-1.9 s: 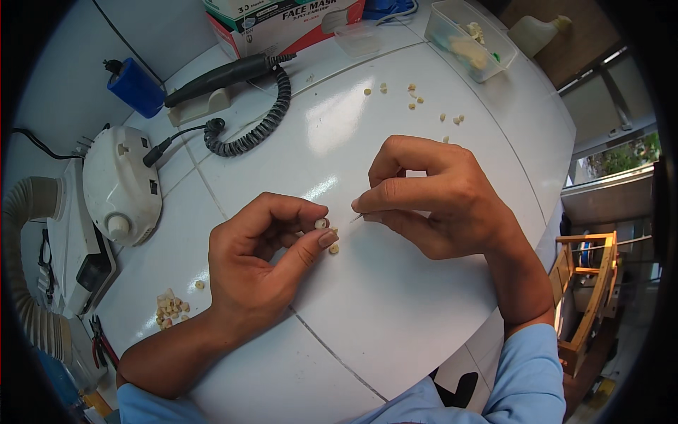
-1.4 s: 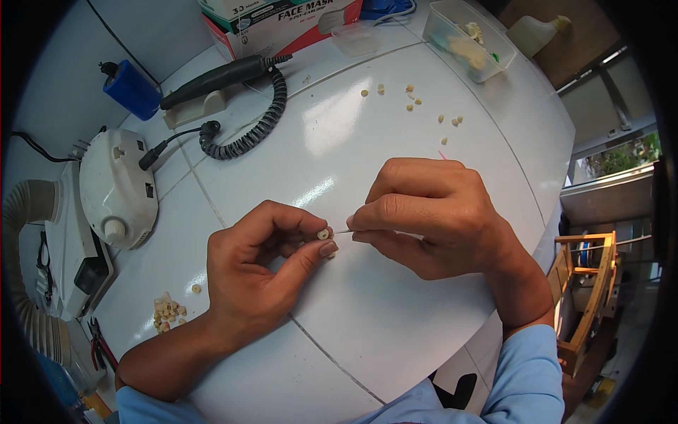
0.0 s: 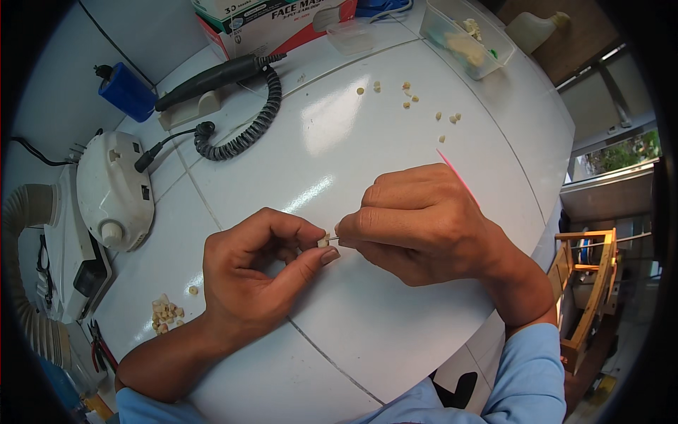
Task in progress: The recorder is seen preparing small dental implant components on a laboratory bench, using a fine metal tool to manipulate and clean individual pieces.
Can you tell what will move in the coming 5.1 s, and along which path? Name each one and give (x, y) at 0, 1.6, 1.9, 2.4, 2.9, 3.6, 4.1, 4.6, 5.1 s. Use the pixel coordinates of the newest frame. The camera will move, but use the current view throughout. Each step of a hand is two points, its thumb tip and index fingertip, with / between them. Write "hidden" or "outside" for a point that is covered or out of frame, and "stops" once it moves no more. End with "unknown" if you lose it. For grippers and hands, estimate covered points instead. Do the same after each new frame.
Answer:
thin metal needle tool: (335, 238) (336, 237) (335, 237) (334, 238) (333, 240) (334, 215) (328, 233) (328, 239) (326, 239)
small ivory dental crown: (323, 242) (327, 243) (324, 243) (327, 243) (328, 245) (316, 230) (316, 239) stops
left hand: (327, 254)/(316, 236) (319, 251)/(321, 237) (320, 247)/(319, 240) (319, 250)/(316, 245) (320, 252)/(317, 246) (321, 239)/(314, 224) (319, 245)/(313, 232) stops
right hand: (360, 235)/(353, 231) (370, 233)/(354, 228) (371, 229)/(352, 227) (369, 229)/(350, 227) (368, 230)/(344, 229) (349, 224)/(357, 218) (347, 235)/(349, 230) (348, 238)/(345, 238) (352, 235)/(345, 236)

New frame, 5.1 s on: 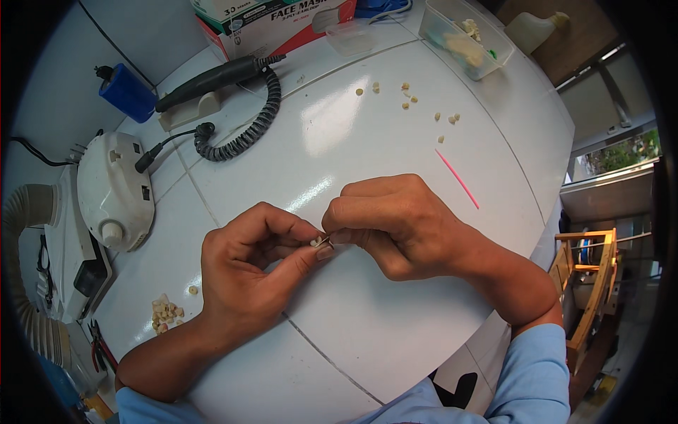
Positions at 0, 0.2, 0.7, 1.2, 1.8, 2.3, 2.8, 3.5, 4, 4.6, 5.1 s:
thin metal needle tool: (325, 240) (325, 238) (325, 239) (324, 237) (454, 65) hidden hidden hidden hidden hidden (327, 216)
small ivory dental crown: (316, 243) (316, 242) (317, 242) (317, 242) (306, 216) hidden hidden hidden hidden hidden hidden
small ivory dental crown: (438, 116) (438, 116) (438, 116) (438, 116) (438, 116) (438, 116) (435, 115) (331, 241) (334, 257) (327, 245) (302, 224)
left hand: (318, 249)/(311, 236) (318, 249)/(313, 237) (320, 249)/(313, 237) (321, 249)/(314, 237) (301, 226)/(308, 206) (276, 207)/(285, 195) (290, 215)/(301, 207) (338, 252)/(317, 225) (339, 255)/(335, 241) (316, 244)/(326, 227) (304, 228)/(308, 208)
right hand: (351, 235)/(344, 236) (352, 234)/(345, 235) (337, 235)/(347, 235) (351, 233)/(344, 231) (465, 65)/(461, 64) (446, 102)/(443, 93) (429, 118)/(427, 107) (357, 234)/(344, 226) (349, 247)/(342, 242) (344, 238)/(339, 235) (344, 226)/(326, 212)

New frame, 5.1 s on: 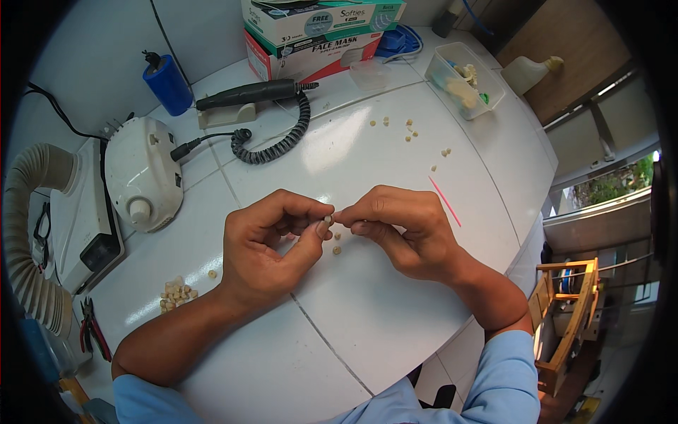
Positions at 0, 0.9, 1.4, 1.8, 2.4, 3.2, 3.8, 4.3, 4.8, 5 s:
thin metal needle tool: (340, 220) (348, 230) (345, 236) (342, 235) (341, 235) (352, 232) (349, 237) stops
small ivory dental crown: (327, 220) (339, 228) (339, 230) (339, 233) (339, 233) (339, 232) (337, 232) (339, 236) stops
left hand: (321, 228)/(326, 212) (324, 242)/(334, 227) (327, 247)/(328, 226) (325, 249)/(329, 233) (331, 247)/(332, 233) (328, 248)/(330, 235) (330, 247)/(330, 229) (330, 250)/(332, 234) (329, 254)/(333, 240) (328, 253)/(332, 240)
right hand: (353, 230)/(340, 217) (362, 234)/(360, 224) (366, 238)/(367, 235) (367, 236)/(364, 235) (364, 240)/(354, 233) (373, 234)/(369, 230) (360, 242)/(361, 238) (363, 244)/(363, 240) (364, 244)/(359, 242) (370, 241)/(363, 239)

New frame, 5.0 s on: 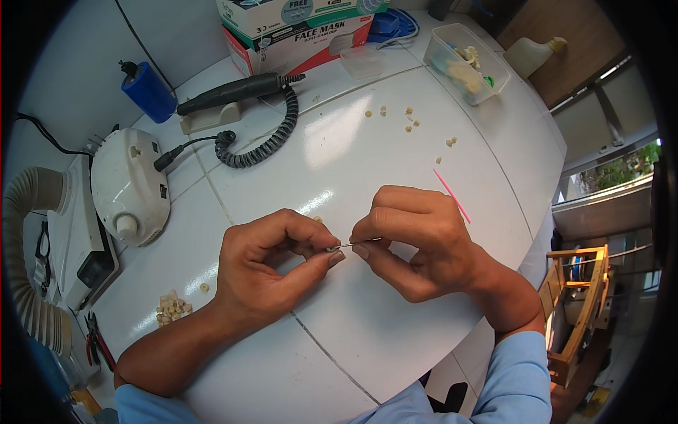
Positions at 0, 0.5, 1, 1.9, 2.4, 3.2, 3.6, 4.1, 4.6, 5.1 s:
thin metal needle tool: (350, 245) (348, 241) (344, 245) (345, 248) (346, 246) (356, 222) stops
left hand: (326, 260)/(328, 246) (322, 257)/(329, 242) (329, 260)/(336, 240) (337, 261)/(337, 243) (337, 262)/(334, 244) (326, 255)/(327, 240) (326, 255)/(324, 242) (326, 258)/(325, 252) (324, 251)/(335, 239) (323, 246)/(327, 233)
right hand: (370, 245)/(362, 244) (366, 241)/(370, 238) (366, 249)/(354, 243) (363, 247)/(357, 245) (365, 245)/(355, 242) (371, 225)/(368, 220) stops

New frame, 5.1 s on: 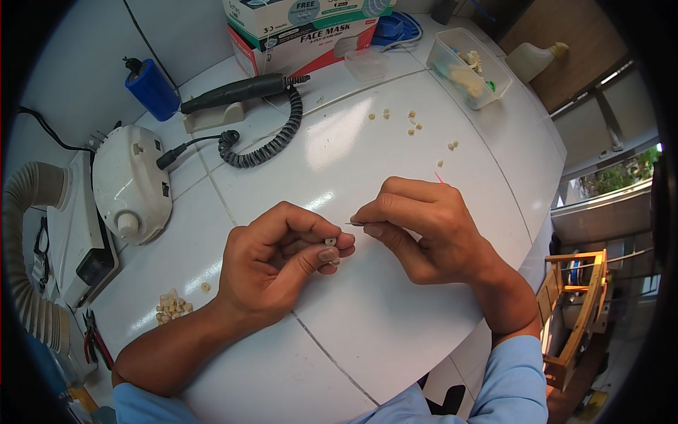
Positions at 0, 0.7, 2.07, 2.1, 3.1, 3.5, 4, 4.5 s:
thin metal needle tool: (356, 224) (355, 235) (351, 239) (352, 239) (352, 242) (352, 244) (353, 231) (354, 227)
small ivory dental crown: (331, 242) (333, 242) (337, 245) (338, 246) (340, 249) (342, 252) (342, 250) (340, 247)
left hand: (325, 247)/(329, 234) (330, 253)/(328, 234) (329, 257)/(329, 240) (329, 257)/(330, 239) (332, 262)/(334, 243) (333, 265)/(335, 246) (332, 261)/(333, 246) (332, 255)/(331, 242)
right hand: (372, 227)/(369, 223) (371, 238)/(370, 232) (366, 242)/(357, 234) (366, 242)/(357, 234) (375, 240)/(358, 236) (373, 243)/(353, 238) (367, 226)/(364, 228) (364, 234)/(359, 227)

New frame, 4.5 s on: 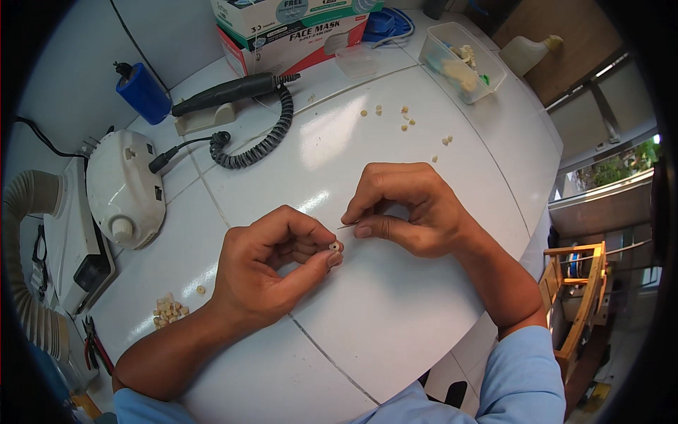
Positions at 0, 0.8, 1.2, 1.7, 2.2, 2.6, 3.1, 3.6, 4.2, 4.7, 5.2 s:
thin metal needle tool: (349, 226) (345, 242) (347, 241) (352, 235) (352, 237) (351, 233) (348, 236) (346, 238) (355, 232) (357, 241) (355, 246)
left hand: (327, 254)/(325, 241) (320, 259)/(326, 246) (321, 260)/(327, 247) (322, 259)/(327, 248) (321, 260)/(326, 249) (320, 262)/(326, 249) (318, 258)/(320, 250) (322, 256)/(325, 245) (323, 256)/(320, 241) (323, 266)/(321, 253) (328, 270)/(322, 259)
right hand: (359, 232)/(354, 225) (358, 239)/(356, 236) (358, 239)/(353, 238) (362, 240)/(355, 236) (361, 243)/(354, 239) (361, 238)/(356, 237) (361, 238)/(355, 238) (359, 239)/(352, 240) (365, 238)/(363, 236) (367, 248)/(368, 242) (370, 248)/(373, 242)

